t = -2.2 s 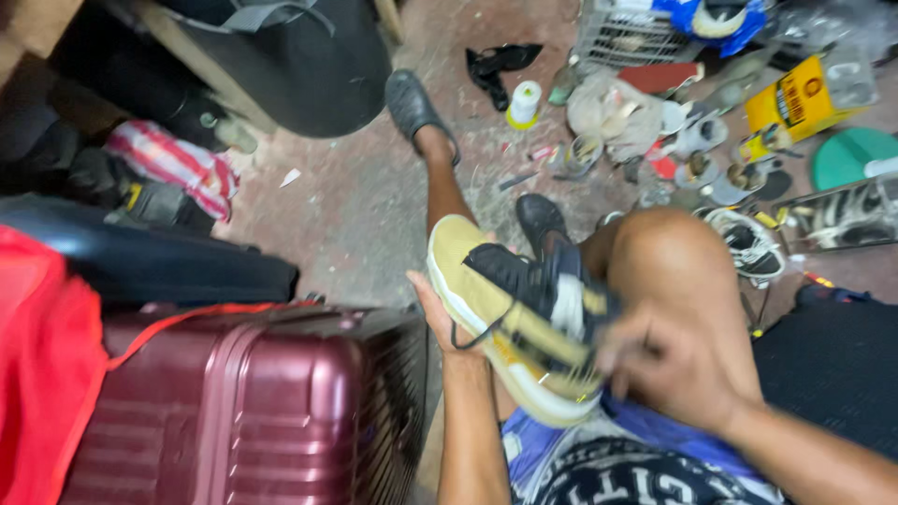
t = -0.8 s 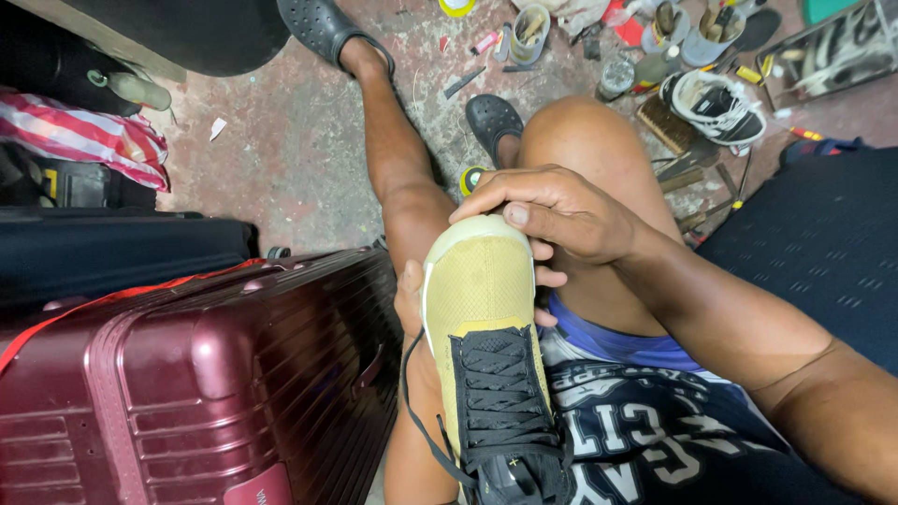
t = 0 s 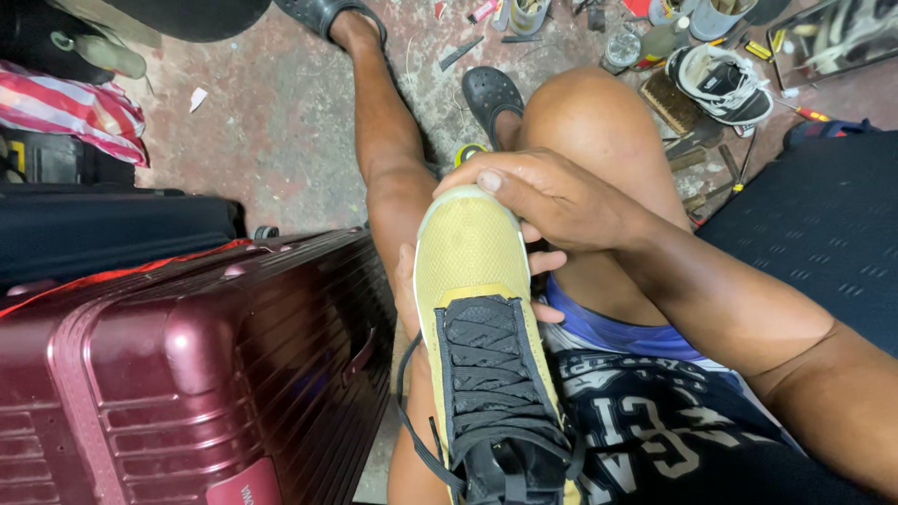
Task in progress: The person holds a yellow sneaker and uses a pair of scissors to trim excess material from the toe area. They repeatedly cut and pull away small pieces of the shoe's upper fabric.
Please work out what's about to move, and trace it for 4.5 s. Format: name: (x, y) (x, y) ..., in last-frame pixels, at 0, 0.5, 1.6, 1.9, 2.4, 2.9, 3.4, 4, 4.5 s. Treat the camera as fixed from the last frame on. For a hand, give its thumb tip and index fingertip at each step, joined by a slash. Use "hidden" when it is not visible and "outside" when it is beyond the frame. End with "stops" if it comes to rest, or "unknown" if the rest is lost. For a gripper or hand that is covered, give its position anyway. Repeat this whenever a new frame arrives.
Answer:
yellow sneaker with black laces: (487, 344) (475, 364) (488, 351) (492, 337) (500, 329) (497, 338) (500, 347) (499, 346) (503, 354)
left hand: (391, 251)/(478, 191) (399, 256)/(503, 217) (392, 258)/(487, 220) (398, 246)/(503, 223) (392, 246)/(490, 199) (390, 257)/(489, 209) (391, 274)/(506, 244) (445, 275)/(445, 236) (479, 279)/(454, 233)
right hand: (484, 179)/(445, 201) (482, 212)/(444, 217) (465, 254)/(448, 235) (467, 233)/(450, 224) (473, 238)/(440, 211) (475, 249)/(446, 225) (468, 254)/(453, 238) (465, 262)/(450, 240) (468, 266)/(456, 244)

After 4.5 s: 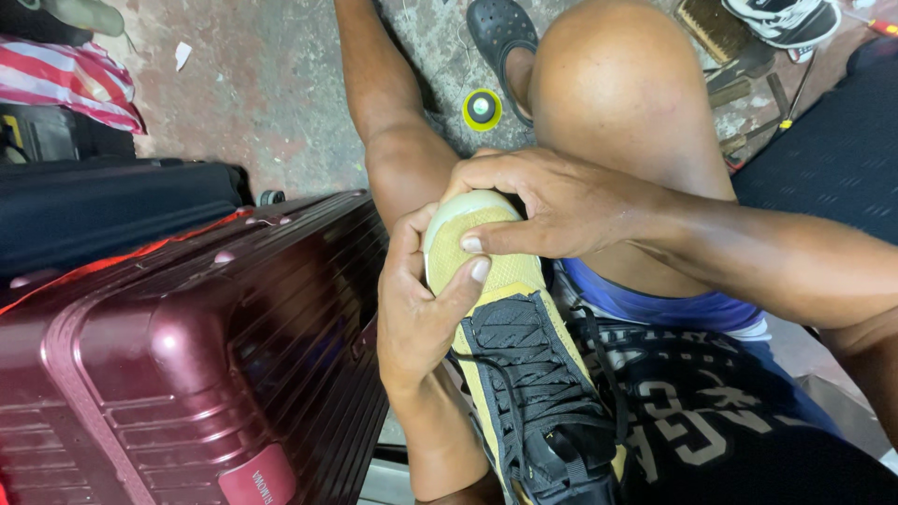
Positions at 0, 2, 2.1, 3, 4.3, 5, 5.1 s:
yellow sneaker with black laces: (514, 344) hidden hidden (404, 324) (580, 349) stops
large metal scissors: hidden hidden hidden hidden (627, 156) (613, 121) (622, 114)
right hand: (471, 249)/(458, 222) (571, 137)/(574, 141) (568, 130)/(572, 133) (583, 116)/(590, 107) (624, 187)/(628, 152) (661, 113)/(647, 49) (631, 119)/(600, 83)

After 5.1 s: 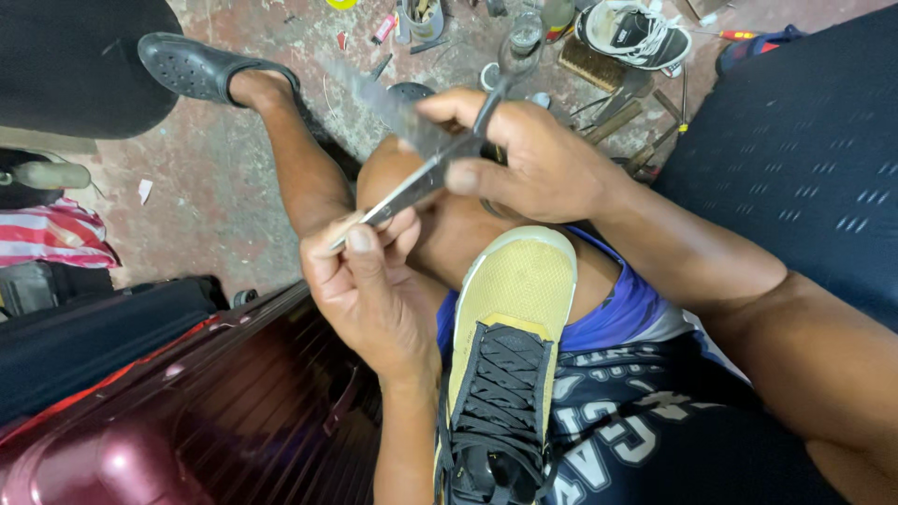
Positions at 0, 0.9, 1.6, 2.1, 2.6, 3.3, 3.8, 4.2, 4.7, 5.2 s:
yellow sneaker with black laces: (505, 365) (489, 388) (493, 343) (488, 341) (496, 334) (506, 335) (503, 337) (506, 340) (510, 338) (513, 334)
large metal scissors: (443, 161) (620, 56) (548, 178) (520, 190) (527, 201) (518, 216) (513, 209) (520, 206) (521, 219) (503, 199)
left hand: (355, 239)/(369, 235) (493, 292)/(474, 231) (418, 244)/(391, 200) (409, 242)/(385, 197) (417, 239)/(394, 197) (423, 246)/(400, 204) (423, 246)/(403, 206) (426, 245)/(407, 204) (431, 251)/(404, 206) (438, 247)/(420, 203)
right hand: (443, 165)/(424, 139) (625, 75)/(615, 81) (509, 183)/(507, 170) (507, 209)/(474, 176) (489, 225)/(467, 196) (472, 232)/(463, 204) (473, 229)/(460, 206) (483, 227)/(466, 202) (478, 236)/(468, 205) (439, 230)/(485, 195)

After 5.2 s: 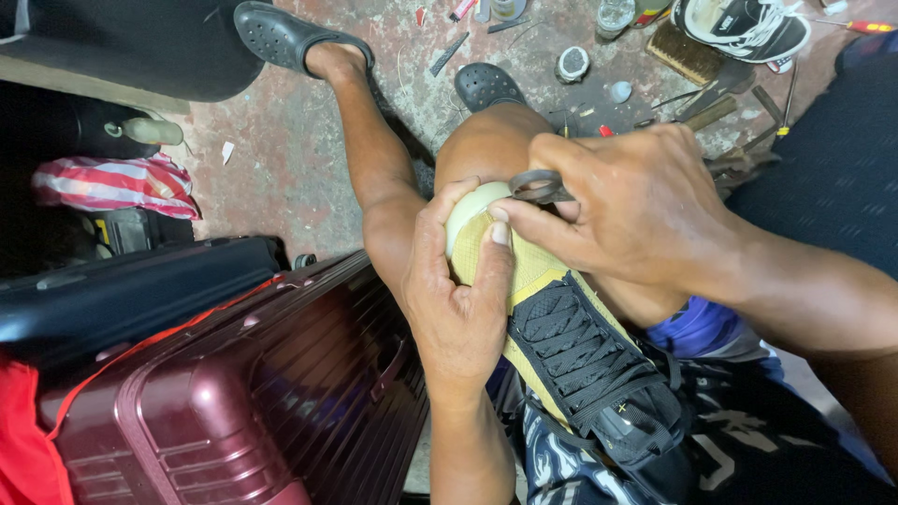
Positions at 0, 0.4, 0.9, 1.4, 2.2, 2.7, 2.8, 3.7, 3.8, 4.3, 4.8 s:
large metal scissors: (572, 189) (578, 181) (585, 199) (598, 203) (617, 208) (606, 208) (594, 205) (590, 203) (594, 205) (595, 207) (596, 197)
right hand: (504, 216)/(554, 185) (515, 212)/(543, 186) (516, 222)/(580, 193) (532, 234)/(572, 200) (538, 227)/(591, 206) (527, 227)/(573, 203) (523, 221)/(555, 195) (530, 224)/(546, 197) (532, 227)/(550, 197) (527, 226)/(555, 204) (530, 225)/(576, 206)

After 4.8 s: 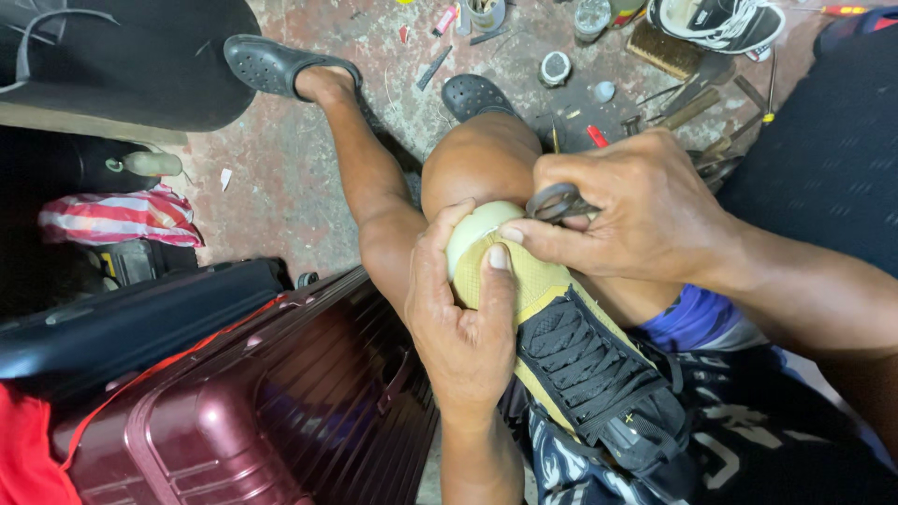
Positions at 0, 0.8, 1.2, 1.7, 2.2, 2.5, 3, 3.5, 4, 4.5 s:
yellow sneaker with black laces: (561, 344) (562, 341) (565, 343) (567, 346) (563, 338) (559, 332) (559, 334) (562, 331) (555, 326) (577, 308)
large metal scissors: (579, 205) (589, 209) (591, 215) (578, 210) (586, 193) (591, 180) (617, 169) (597, 163) (605, 169) (586, 196)
left hand: (498, 253)/(473, 207) (499, 251)/(472, 206) (507, 249)/(472, 205) (511, 252)/(471, 210) (514, 238)/(472, 195) (517, 221)/(496, 185) (516, 216)/(505, 192) (506, 212)/(502, 201) (506, 224)/(481, 181) (518, 194)/(472, 148)
right hand: (517, 236)/(561, 215) (517, 242)/(560, 213) (511, 239)/(560, 213) (517, 247)/(550, 209) (530, 229)/(567, 204) (537, 212)/(564, 192) (573, 193)/(578, 157) (546, 211)/(540, 167) (557, 199)/(539, 166) (547, 196)/(546, 165)

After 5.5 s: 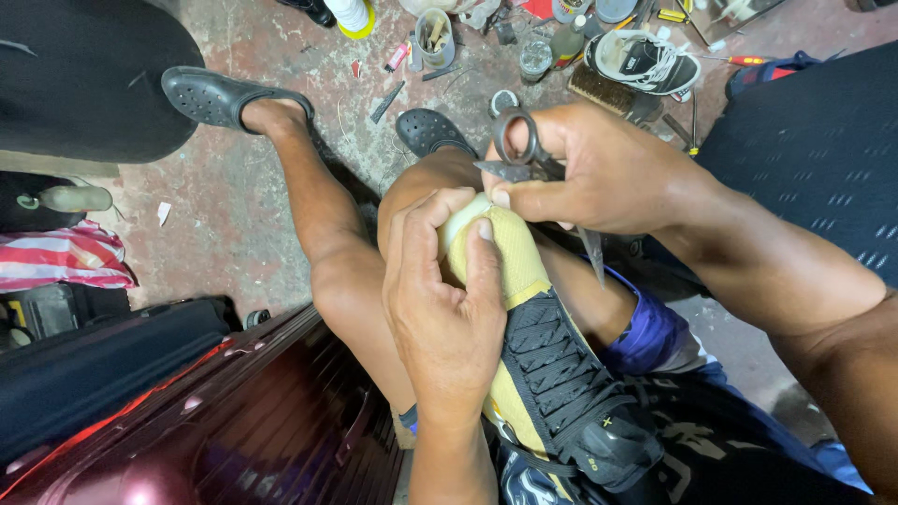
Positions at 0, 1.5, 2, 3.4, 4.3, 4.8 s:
yellow sneaker with black laces: (542, 339) (533, 355) (521, 362) (519, 357) (529, 347) (545, 343)
large metal scissors: (547, 171) (543, 192) (539, 198) (531, 188) (554, 222) (550, 209)
left hand: (477, 228)/(463, 199) (487, 238)/(475, 231) (468, 256)/(458, 244) (465, 261)/(447, 218) (470, 252)/(452, 215) (485, 246)/(460, 207)
right hand: (502, 201)/(500, 192) (510, 237)/(486, 204) (502, 246)/(482, 215) (488, 238)/(470, 191) (506, 241)/(520, 213) (486, 236)/(544, 203)

